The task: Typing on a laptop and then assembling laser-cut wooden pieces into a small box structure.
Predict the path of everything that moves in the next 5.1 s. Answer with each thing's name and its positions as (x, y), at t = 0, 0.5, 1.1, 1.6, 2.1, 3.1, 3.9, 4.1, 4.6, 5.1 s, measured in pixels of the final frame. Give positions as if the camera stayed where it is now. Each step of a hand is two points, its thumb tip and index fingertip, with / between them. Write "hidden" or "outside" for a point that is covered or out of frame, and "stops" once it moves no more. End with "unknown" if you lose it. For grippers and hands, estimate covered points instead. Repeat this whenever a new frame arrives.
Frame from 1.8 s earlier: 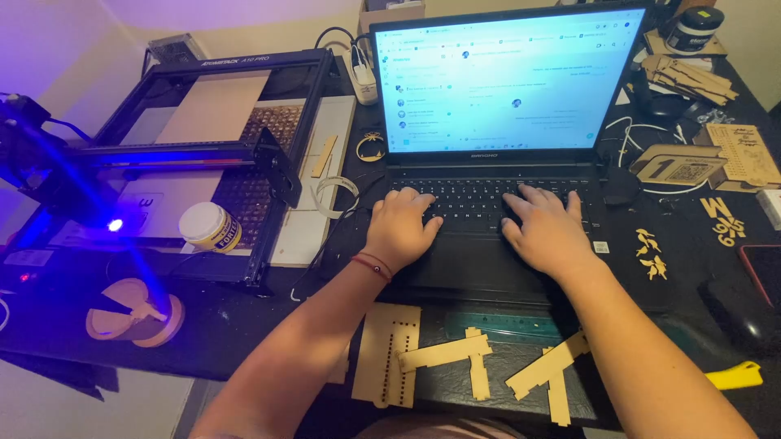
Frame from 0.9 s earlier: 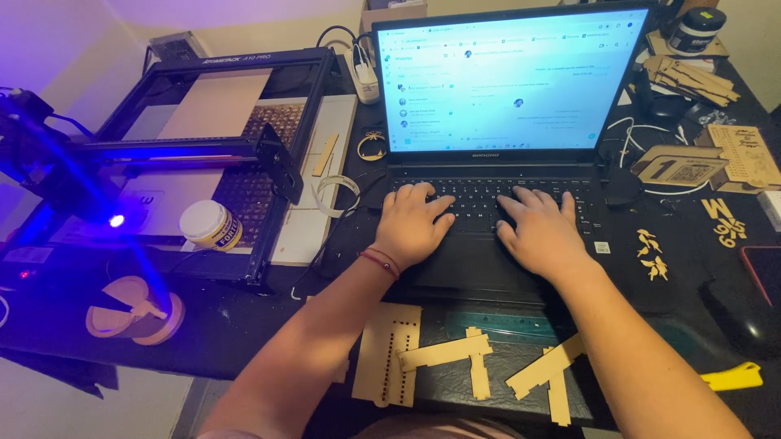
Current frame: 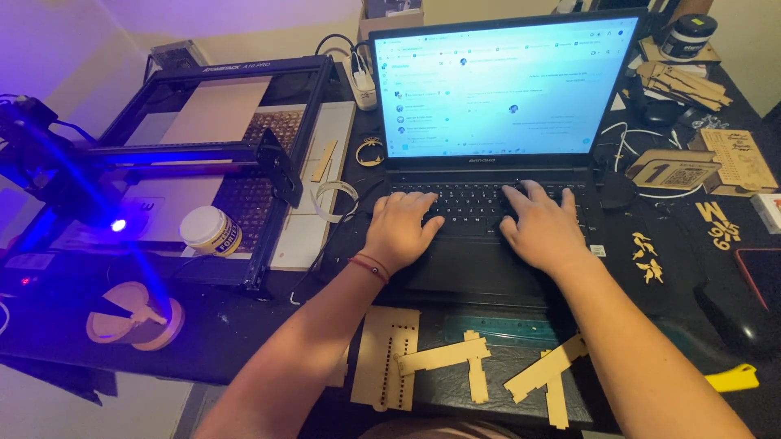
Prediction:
left hand: (442, 216)/(434, 196) (436, 220)/(430, 200) (429, 219)/(431, 222) (412, 220)/(423, 205) (434, 224)/(436, 207) (436, 218)/(434, 197) (435, 221)/(433, 202) (434, 222)/(431, 200) (432, 219)/(429, 204) (435, 219)/(432, 214)
right hand: (506, 216)/(506, 190) (507, 220)/(504, 203) (506, 221)/(502, 202) (508, 219)/(502, 200) (494, 222)/(488, 203) (476, 222)/(475, 209) (497, 217)/(496, 196) (489, 226)/(483, 205) (496, 221)/(495, 204) (486, 228)/(476, 209)

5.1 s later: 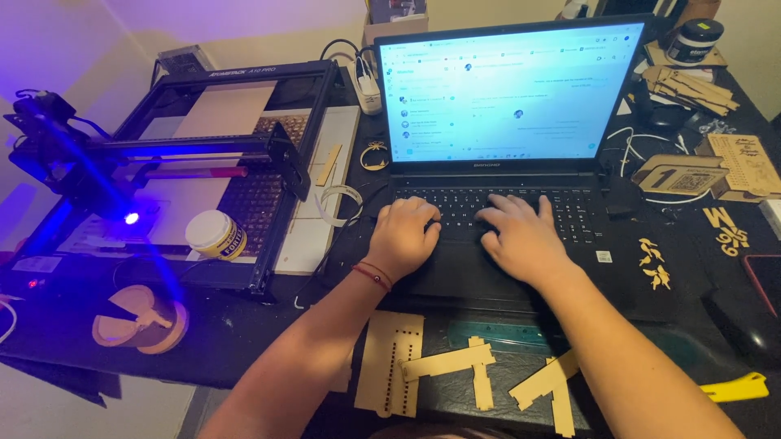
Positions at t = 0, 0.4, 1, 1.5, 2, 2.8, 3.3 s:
left hand: (438, 224)/(436, 219) (455, 224)/(448, 208) (449, 220)/(433, 203) (435, 224)/(422, 202) (388, 314)/(386, 272) (402, 329)/(431, 348) outside
right hand: (490, 233)/(480, 215) (491, 244)/(477, 231) (497, 231)/(493, 206) (528, 224)/(516, 201) (548, 222)/(531, 201) (379, 438)/(378, 393) unknown

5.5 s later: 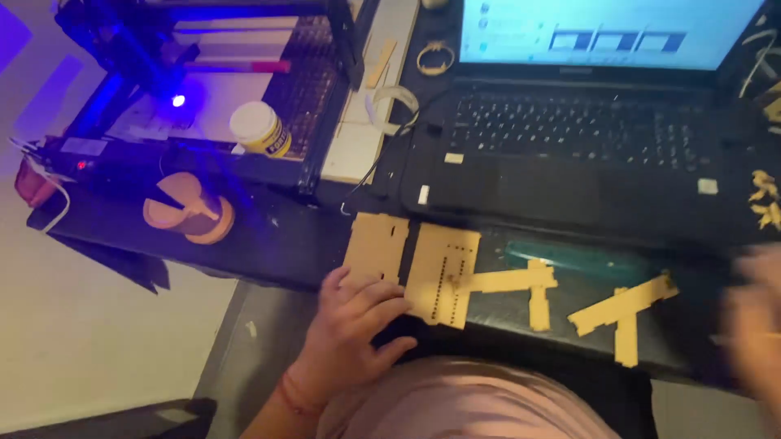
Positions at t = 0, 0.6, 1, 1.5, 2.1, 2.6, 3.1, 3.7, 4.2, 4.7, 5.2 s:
wooden panel with two slots: (375, 249) (375, 249) (375, 249) (375, 249) (379, 271) (432, 291) (516, 367) outside (540, 431) (548, 437) outside
wooden side strip with loop: (508, 280) (493, 283) (569, 325) (577, 352) (551, 350) (550, 265) (632, 278) (647, 298) (666, 311) (661, 321) (660, 338)
left hand: (415, 341)/(407, 312) (407, 314)/(409, 329) (428, 330)/(432, 340) (424, 344)/(416, 311) (394, 274)/(359, 201) (437, 256)/(426, 205) (510, 289)/(538, 199) (542, 334)/(574, 240) (555, 355)/(589, 251) (563, 366)/(600, 268) (580, 391)/(617, 288)

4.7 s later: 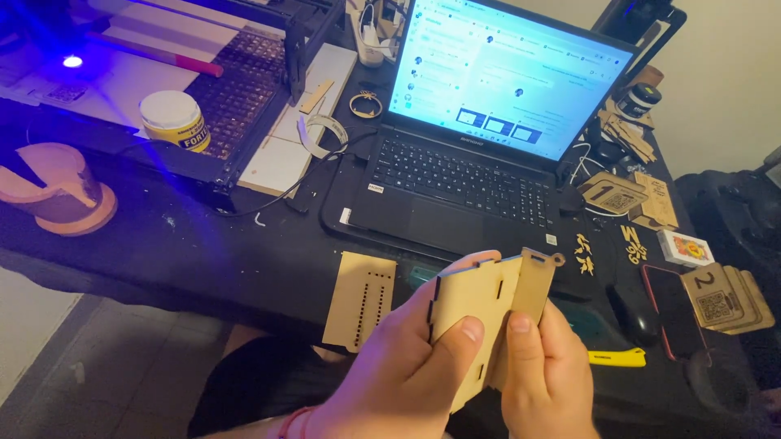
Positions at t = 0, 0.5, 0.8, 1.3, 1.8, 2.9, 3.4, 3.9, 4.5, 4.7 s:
wooden panel with two slots: (473, 329) (474, 336) (464, 331) (422, 303) (420, 310) (417, 312) (429, 303) (431, 306) (443, 283) (437, 295)
wooden side strip with loop: (525, 317) (524, 330) (507, 321) (465, 296) (469, 312) (466, 313) (476, 307) (476, 307) (485, 295) (479, 304)
left hand: (468, 325)/(493, 259) (479, 344)/(502, 278) (464, 326)/(484, 270) (420, 282)/(440, 250) (416, 287)/(432, 294) (406, 284)/(426, 290) (418, 310)/(435, 302) (424, 328)/(441, 320) (432, 333)/(442, 321) (423, 336)/(436, 311)
right hand: (524, 317)/(500, 303) (520, 332)/(495, 312) (505, 320)/(480, 313) (473, 292)/(445, 279) (475, 304)/(445, 294) (470, 302)/(442, 290) (480, 300)/(456, 290) (482, 297)/(455, 289) (494, 285)/(472, 278) (484, 297)/(460, 290)

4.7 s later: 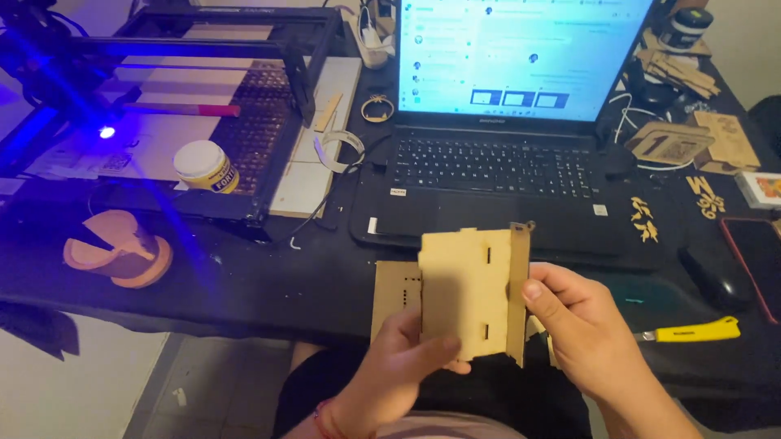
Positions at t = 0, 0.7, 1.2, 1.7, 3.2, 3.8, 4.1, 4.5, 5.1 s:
wooden panel with two slots: (465, 294) (393, 351) (413, 335) (415, 318) (411, 347) (415, 352) (414, 356) (418, 353) (421, 355)
wooden side strip with loop: (517, 294) (394, 307) (383, 298) (399, 281) (413, 304) (399, 290) (400, 292) (405, 290) (408, 290)
wooden side strip with loop: (533, 327) (533, 327) (548, 314) (563, 325) (511, 346) (462, 359) stops
left hand: (458, 339)/(471, 308) (362, 358)/(375, 319) (389, 364)/(386, 327) (395, 340)/(405, 288) (385, 346)/(414, 286) (404, 357)/(419, 290) (405, 360)/(416, 289) (423, 365)/(416, 286) (423, 374)/(417, 288)
right hand: (521, 286)/(495, 282) (604, 316)/(578, 292) (555, 317)/(554, 296) (565, 329)/(569, 327) (508, 371)/(501, 352) (460, 364)/(454, 365) (461, 366)/(450, 362) (458, 368)/(451, 369) (458, 373)/(455, 378)

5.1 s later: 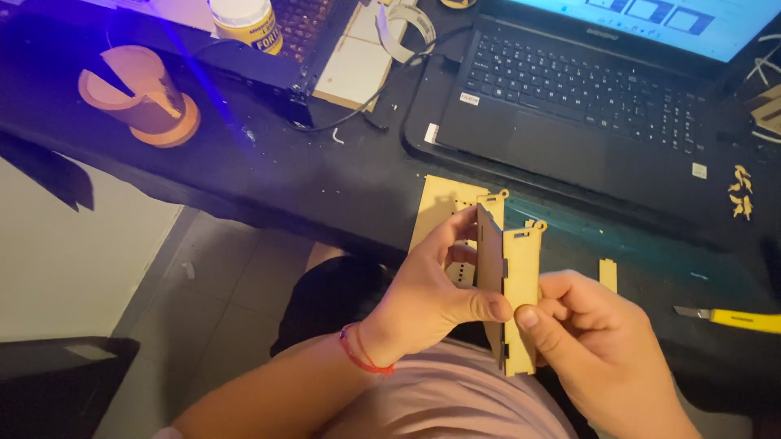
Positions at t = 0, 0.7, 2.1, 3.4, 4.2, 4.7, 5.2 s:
wooden panel with two slots: (491, 284) (493, 282) (494, 275) (505, 276) (526, 276) (546, 288) (542, 283)
wooden side strip with loop: (492, 210) (488, 201) (476, 201) (494, 197) (467, 235) (484, 262) (483, 249)
wooden side strip with loop: (521, 300) (532, 294) (545, 310) (550, 302) (598, 234) (617, 237) (613, 226)
left hand: (506, 306)/(490, 212) (512, 305)/(486, 211) (527, 314)/(456, 203) (516, 272)/(484, 195) (498, 263)/(481, 195) (501, 274)/(506, 218) (479, 237)/(488, 251)
right hand: (524, 312)/(514, 315) (535, 309)/(521, 290) (561, 307)/(552, 325) (554, 284)/(546, 299) (560, 287)/(550, 235) (588, 294)/(560, 243) (585, 284)/(562, 240)

